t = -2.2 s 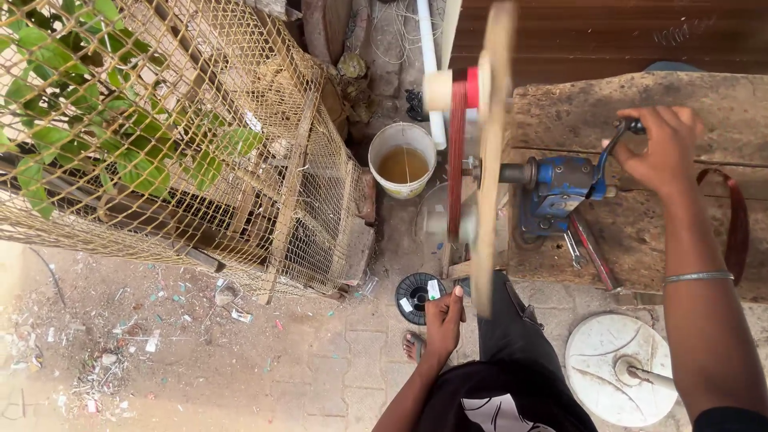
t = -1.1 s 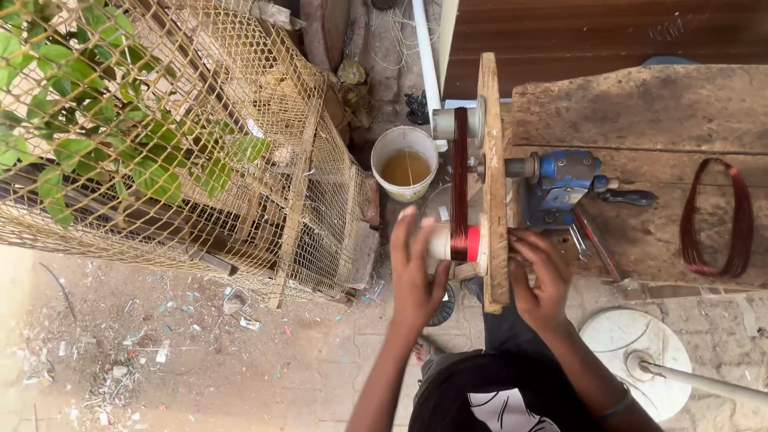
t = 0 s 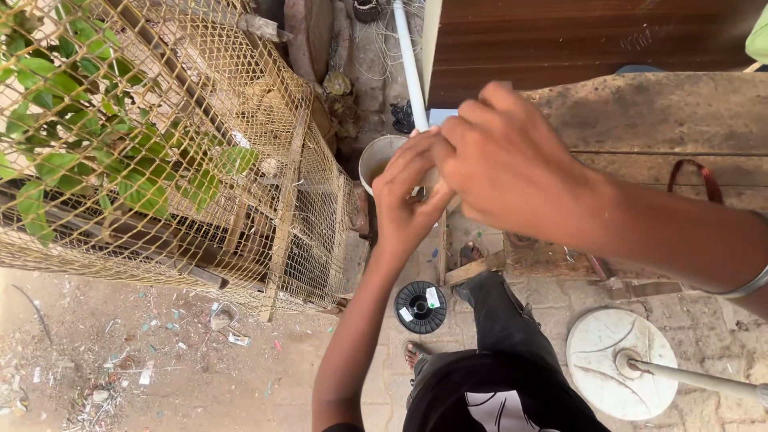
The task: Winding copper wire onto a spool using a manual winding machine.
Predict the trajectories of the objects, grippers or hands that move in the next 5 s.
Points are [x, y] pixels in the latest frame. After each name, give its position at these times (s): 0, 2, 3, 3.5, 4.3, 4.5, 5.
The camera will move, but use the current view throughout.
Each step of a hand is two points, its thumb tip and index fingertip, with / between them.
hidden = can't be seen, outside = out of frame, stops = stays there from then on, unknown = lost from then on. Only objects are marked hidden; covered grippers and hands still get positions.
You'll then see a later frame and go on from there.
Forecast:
wooden winding arm with two spools: hidden [501, 183] [501, 183] [501, 183] [508, 169] [504, 152] [508, 143]
copper wire coil: hidden [458, 187] [458, 187] [458, 187] [460, 190] [450, 180] [445, 176]
left hand: [458, 182]/[449, 154] [530, 299]/[526, 293] unknown
right hand: [466, 162]/[463, 144] [677, 400]/[685, 374] [569, 335]/[561, 314] [517, 204]/[517, 204] [476, 215]/[459, 218] [461, 204]/[445, 205] [447, 204]/[439, 199]

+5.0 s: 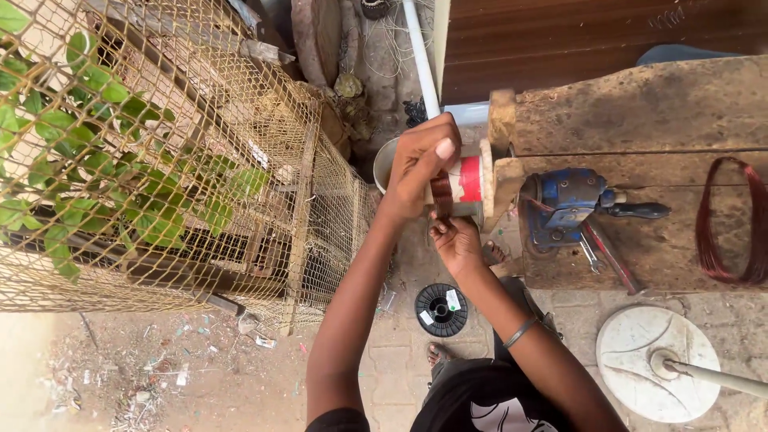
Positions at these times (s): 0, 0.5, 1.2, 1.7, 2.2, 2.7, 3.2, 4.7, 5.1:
wooden winding arm with two spools: [502, 168] [493, 167] [493, 167] [493, 167] [493, 167] [493, 167] [493, 167] [488, 168] [489, 200]
blue crank handle with black grip: [631, 210] [631, 210] [631, 210] [631, 210] [631, 210] [631, 210] [631, 210] [631, 210] [597, 210]
copper wire coil: [440, 198] [401, 250] [482, 330] [489, 315] [488, 307] [483, 317] [493, 319] [732, 227] [732, 227]
left hand: [445, 149]/[436, 164] [363, 213]/[388, 246] [471, 313]/[472, 311] [483, 316]/[480, 311] [465, 316]/[481, 302] [461, 313]/[474, 312] [466, 310]/[479, 312] [456, 186]/[437, 158] [457, 301]/[475, 322]
right hand: [452, 215]/[444, 210] [445, 251]/[439, 247] [483, 326]/[487, 319] [497, 304]/[498, 303] [496, 291]/[485, 283] [496, 304]/[495, 289] [493, 320]/[493, 305] [668, 232]/[685, 215] [589, 234]/[602, 215]

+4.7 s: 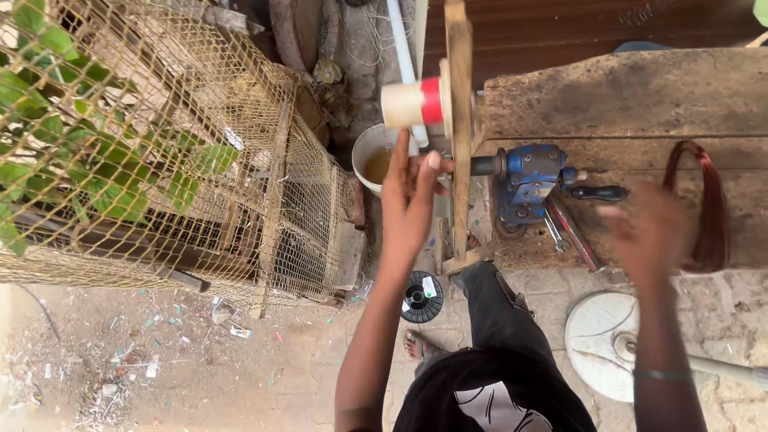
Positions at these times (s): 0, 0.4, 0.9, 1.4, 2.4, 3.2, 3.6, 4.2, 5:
wooden winding arm with two spools: [461, 144] [468, 184] [466, 155] [475, 183] [477, 135] [479, 156] [477, 163] [480, 187] [466, 152]
blue crank handle with black grip: [594, 192] [565, 191] [565, 200] [574, 220] [595, 162] [583, 135] [575, 155] [570, 182] [569, 215]
copper wire coil: hidden hidden hidden hidden hidden [443, 156] [443, 164] [438, 188] [432, 154]
left hand: [430, 161]/[412, 135] [434, 281]/[451, 301] [446, 295]/[454, 321] [445, 292]/[453, 320] [449, 291]/[455, 320] [449, 299]/[452, 328] [450, 304]/[451, 332] [450, 300]/[451, 329] [446, 298]/[449, 326]
right hand: [635, 214]/[650, 198] [562, 217]/[575, 198] [583, 234]/[589, 221] [618, 237]/[607, 222] [640, 127]/[639, 119] [615, 117]/[605, 108] [590, 143]/[585, 133] [568, 194]/[586, 190] [611, 233]/[606, 225]

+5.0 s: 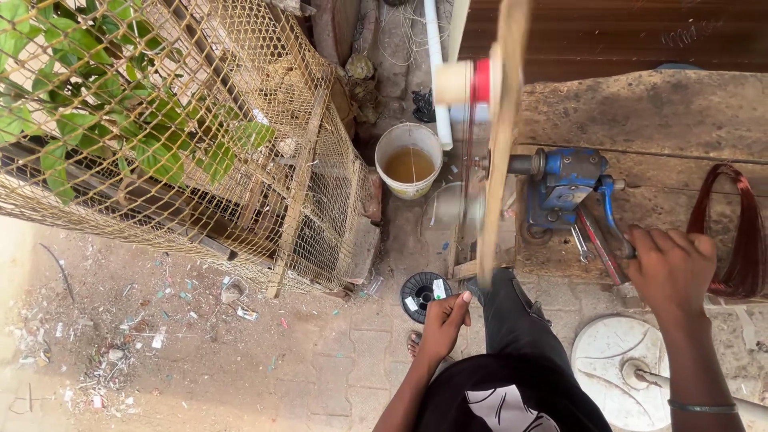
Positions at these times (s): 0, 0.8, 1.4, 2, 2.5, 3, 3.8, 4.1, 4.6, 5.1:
wooden winding arm with two spools: [499, 154] [503, 178] [504, 188] [513, 193] [502, 180] [500, 169] [501, 158] [509, 139] [511, 194] [503, 162]
blue crank handle with black grip: [612, 218] [648, 188] [635, 150] [618, 149] [610, 180] [604, 195] [624, 224] [637, 210] [644, 174] [630, 151]
copper wire coil: [468, 150] [472, 163] [467, 183] [470, 173] [467, 187] [467, 158] [467, 170] [468, 164] [469, 186] [470, 151]
right hand: [641, 248]/[637, 240] [698, 179]/[690, 169] [674, 119]/[676, 116] [624, 141]/[644, 123] [604, 191]/[615, 162] [606, 220]/[612, 212] [656, 250]/[648, 247] [677, 216]/[668, 218] [682, 160]/[679, 158] [664, 132]/[663, 124]

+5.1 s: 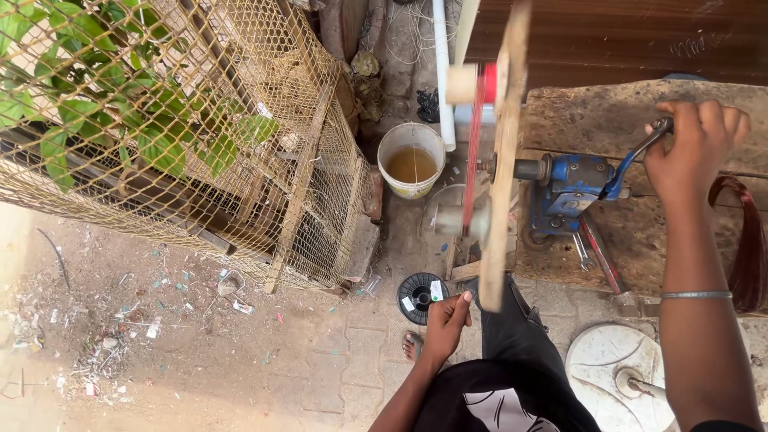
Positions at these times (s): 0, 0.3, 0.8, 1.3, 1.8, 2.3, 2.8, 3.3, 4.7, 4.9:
wooden winding arm with two spools: [505, 162] [516, 137] [514, 198] [506, 199] [520, 178] [510, 178] [505, 185] [505, 161] [506, 150] [501, 163]
blue crank handle with black grip: [632, 154] [624, 151] [610, 175] [605, 198] [606, 218] [625, 224] [652, 196] [643, 159] [607, 195] [601, 203]
copper wire coil: [473, 150] [475, 149] [471, 171] [467, 190] [471, 162] [468, 175] [469, 161] [470, 174] [468, 171] [469, 151]
right hand: [667, 136]/[666, 128] [638, 137]/[648, 128] [617, 174]/[617, 156] [601, 214]/[613, 210] [625, 257]/[621, 243] [663, 243]/[654, 236] [671, 187]/[686, 178] [673, 140]/[676, 128] [597, 209]/[611, 204] [604, 227]/[608, 216]

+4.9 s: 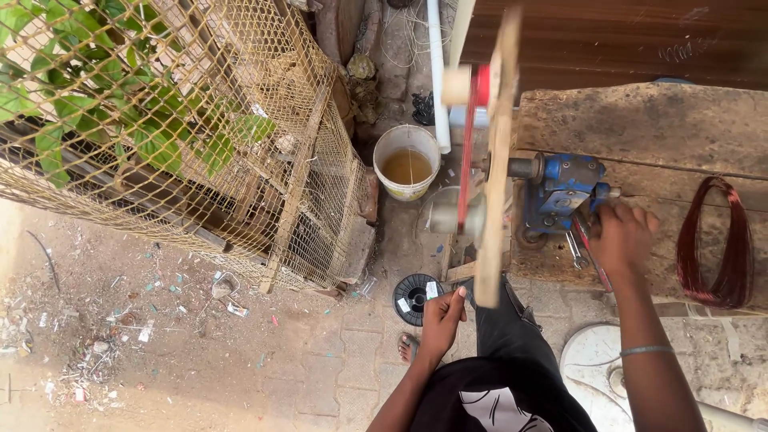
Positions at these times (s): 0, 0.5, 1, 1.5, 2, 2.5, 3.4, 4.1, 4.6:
wooden winding arm with two spools: [498, 162] [498, 158] [499, 152] [520, 169] [501, 164] [508, 138] [505, 144] [496, 166] [494, 181]
blue crank handle with black grip: [596, 202] [602, 220] [626, 220] [646, 191] [633, 157] [617, 151] [601, 193] [603, 222] [627, 218]
copper wire coil: [467, 150] [464, 170] [468, 145] [470, 165] [467, 173] [471, 150] [466, 165] [463, 178] [462, 155]
right hand: [600, 225]/[603, 215] [622, 258]/[620, 246] [662, 241]/[652, 234] [670, 186]/[678, 182] [667, 147]/[673, 135] [640, 150]/[647, 126] [599, 210]/[605, 199] [626, 261]/[620, 238] [670, 235]/[657, 229]

